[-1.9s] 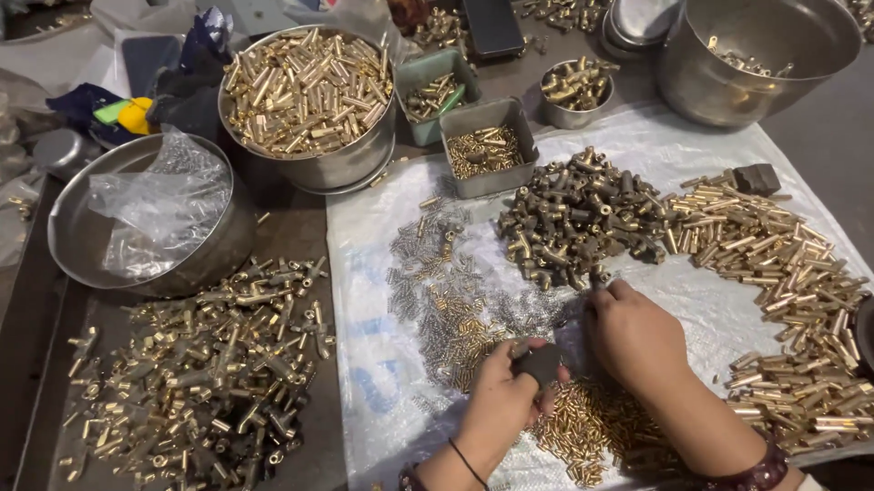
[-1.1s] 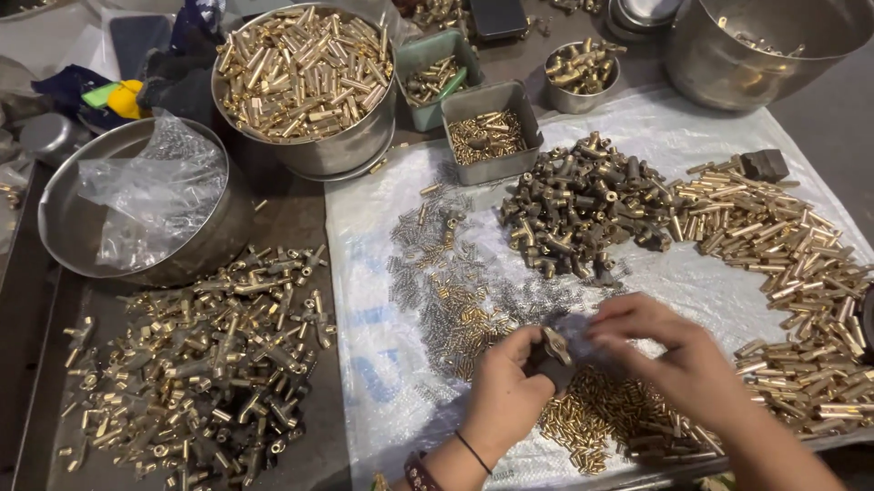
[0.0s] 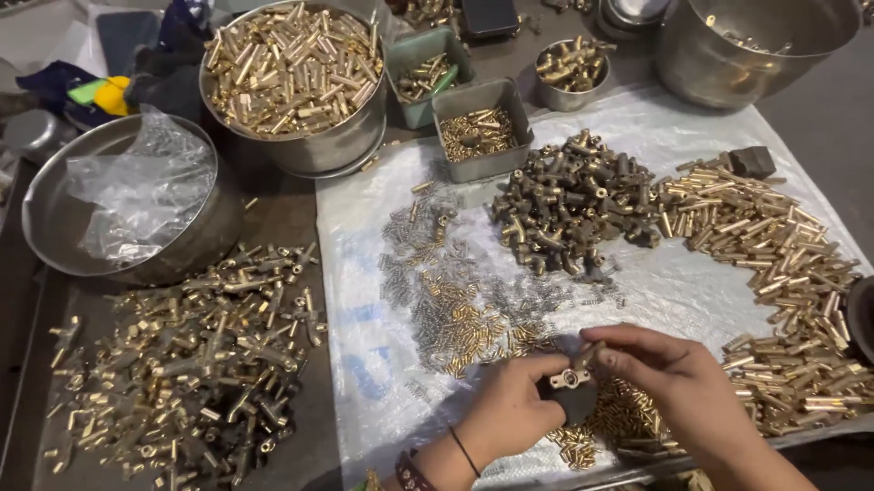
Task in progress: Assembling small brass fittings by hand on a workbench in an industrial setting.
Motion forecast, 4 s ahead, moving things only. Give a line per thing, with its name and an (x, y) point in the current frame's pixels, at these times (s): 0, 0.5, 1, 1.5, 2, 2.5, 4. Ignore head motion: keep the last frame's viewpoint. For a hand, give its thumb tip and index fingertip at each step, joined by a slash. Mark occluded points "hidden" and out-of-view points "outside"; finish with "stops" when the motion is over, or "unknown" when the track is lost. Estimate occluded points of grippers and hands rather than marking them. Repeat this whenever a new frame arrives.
brass T-shaped fitting: (569, 379) (560, 376) (549, 373) (539, 370) (537, 365) (538, 364) (556, 387)
left hand: (566, 407)/(576, 384) (567, 379)/(581, 391) (541, 372)/(563, 367) (538, 338)/(561, 371) (535, 334)/(559, 364) (532, 332)/(557, 365) (554, 361)/(583, 372)
right hand: (604, 354)/(586, 338) (592, 392)/(577, 361) (667, 330)/(665, 314) (645, 362)/(644, 346) (634, 364)/(637, 344) (643, 371)/(647, 352) (577, 396)/(580, 377)

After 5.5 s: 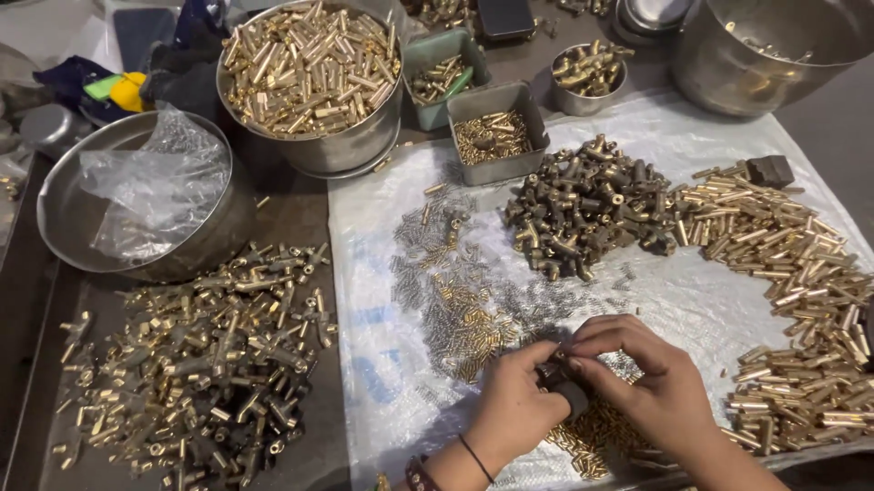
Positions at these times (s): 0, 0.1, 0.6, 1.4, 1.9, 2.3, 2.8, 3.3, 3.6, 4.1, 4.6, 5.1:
brass T-shaped fitting: (556, 370) (557, 367) (557, 371) (559, 366) (547, 357) (559, 366) (561, 373) (538, 392) (533, 382) (532, 372) (536, 392) hidden
left hand: (570, 397)/(575, 365) (573, 396)/(576, 369) (575, 399)/(574, 372) (577, 394)/(577, 365) (565, 378)/(574, 355) (565, 391)/(569, 361) (572, 398)/(581, 381) (559, 359)/(573, 374) (540, 337)/(557, 368) (523, 325)/(549, 364) (540, 345)/(551, 370) (546, 342)/(558, 381)
right hand: (580, 368)/(580, 356) (585, 371)/(580, 359) (580, 378)/(580, 367) (657, 298)/(653, 284) (693, 265)/(703, 252) (581, 345)/(581, 341) (580, 352)/(582, 348) (609, 366)/(600, 353) (598, 376)/(598, 359) (588, 368)/(581, 348) (562, 386)/(568, 370) (596, 278)/(586, 228)

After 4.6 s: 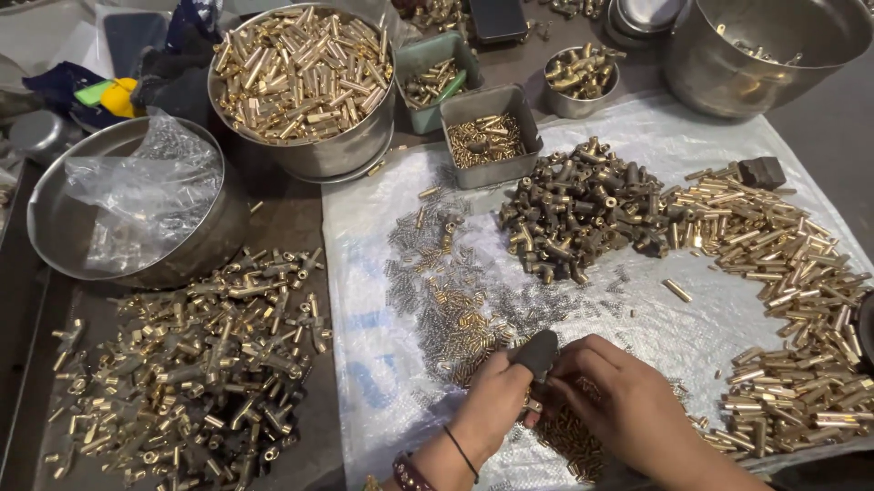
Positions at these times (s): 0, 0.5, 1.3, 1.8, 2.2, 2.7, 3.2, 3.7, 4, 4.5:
brass T-shaped fitting: hidden hidden (530, 353) (541, 369) (538, 374) (547, 380) (557, 386) (541, 360) (547, 370) (557, 392)
small brass tube: (677, 291) (677, 291) (677, 291) (677, 291) (677, 291) (677, 291) (677, 291) (645, 316) (625, 331) (576, 379)
left hand: (536, 348)/(548, 372) (541, 345)/(554, 384) (555, 369)/(557, 341) (551, 388)/(549, 340) (556, 394)/(551, 367) (559, 413)/(563, 393) (566, 415)/(569, 394) (552, 388)/(566, 371) (559, 395)/(571, 370) (571, 416)/(577, 395)
right hand: (558, 390)/(563, 373) (592, 281)/(582, 230) (586, 302)/(585, 287) (568, 377)/(558, 351) (579, 395)/(551, 358) (576, 399)/(556, 376) (580, 390)/(579, 373) (666, 300)/(671, 281) (621, 341)/(617, 323) (588, 379)/(567, 363)

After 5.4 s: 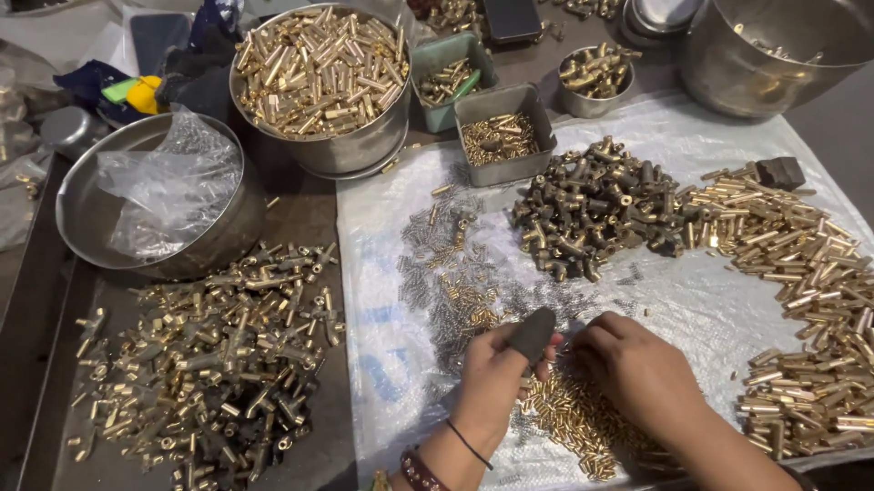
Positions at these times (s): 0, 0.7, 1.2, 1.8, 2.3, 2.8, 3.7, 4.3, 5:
brass T-shaped fitting: hidden (528, 355) (533, 361) (539, 373) (539, 379) hidden hidden hidden hidden
left hand: (535, 327)/(556, 342) (522, 312)/(548, 342) (523, 314)/(552, 356) (530, 335)/(554, 353) (540, 340)/(549, 358) (576, 381)/(579, 376) (573, 371)/(576, 350) (572, 386)/(572, 366) (577, 374)/(584, 357)
right hand: (583, 360)/(579, 339) (592, 354)/(591, 335) (592, 355)/(592, 338) (568, 372)/(567, 352) (565, 380)/(570, 361) (667, 266)/(670, 244) (601, 312)/(603, 298) (581, 378)/(575, 361) (674, 314)/(659, 306)

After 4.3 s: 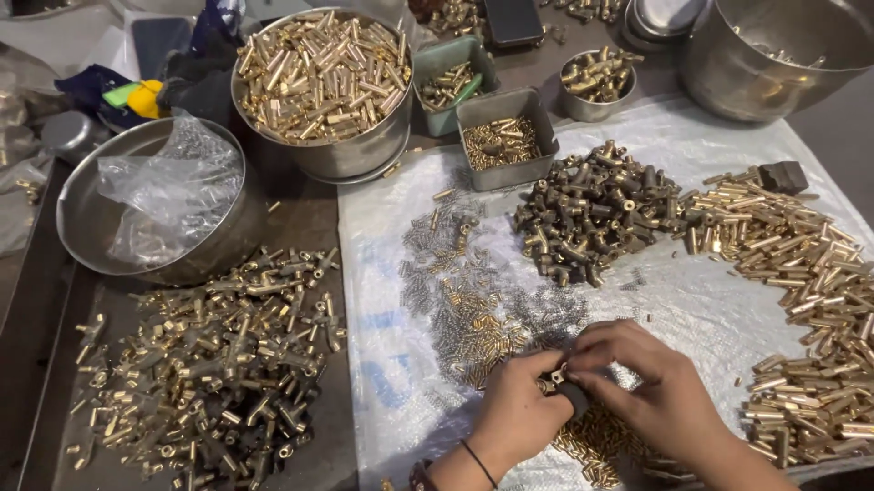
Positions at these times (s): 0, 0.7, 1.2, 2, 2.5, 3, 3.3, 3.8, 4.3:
brass T-shaped fitting: (554, 378) (558, 365) (567, 388) (537, 368) (538, 373) (540, 381) stops
left hand: (572, 394)/(573, 373) (578, 381)/(584, 364) (586, 409)/(581, 387) (525, 324)/(555, 356) (535, 329)/(558, 352) (536, 328)/(555, 343) (540, 335)/(555, 348) (542, 338)/(556, 355) (540, 337)/(556, 358)
right hand: (582, 386)/(576, 369) (674, 320)/(659, 311) (598, 370)/(579, 362) (585, 363)/(579, 341) (585, 374)/(577, 349) (578, 375)/(578, 357) (571, 382)/(570, 357) (568, 385)/(569, 362) (569, 389)/(566, 364)

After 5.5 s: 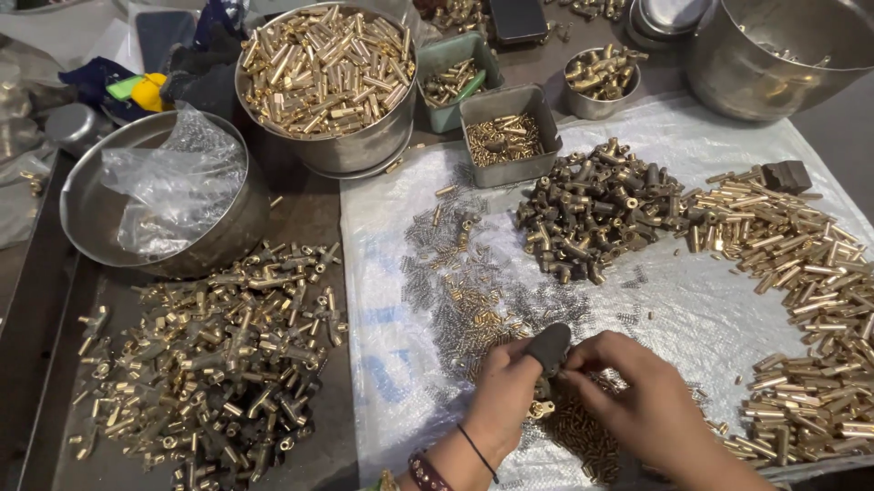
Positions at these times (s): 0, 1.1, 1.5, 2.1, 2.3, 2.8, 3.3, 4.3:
brass T-shaped fitting: hidden (571, 272) (523, 344) (566, 372) (569, 380) (568, 367) (561, 362) (569, 384)
left hand: (547, 348)/(559, 352) (553, 360)/(537, 280) (546, 367)/(555, 339) (573, 404)/(580, 367) (578, 404)/(579, 374) (571, 396)/(593, 370) (566, 393)/(584, 352) (576, 411)/(583, 394)
right hand: (574, 380)/(580, 362) (595, 274)/(603, 255) (609, 380)/(597, 357) (600, 369)/(598, 350) (594, 386)/(593, 372) (760, 282)/(795, 288) (639, 352)/(619, 340) (595, 381)/(588, 364)

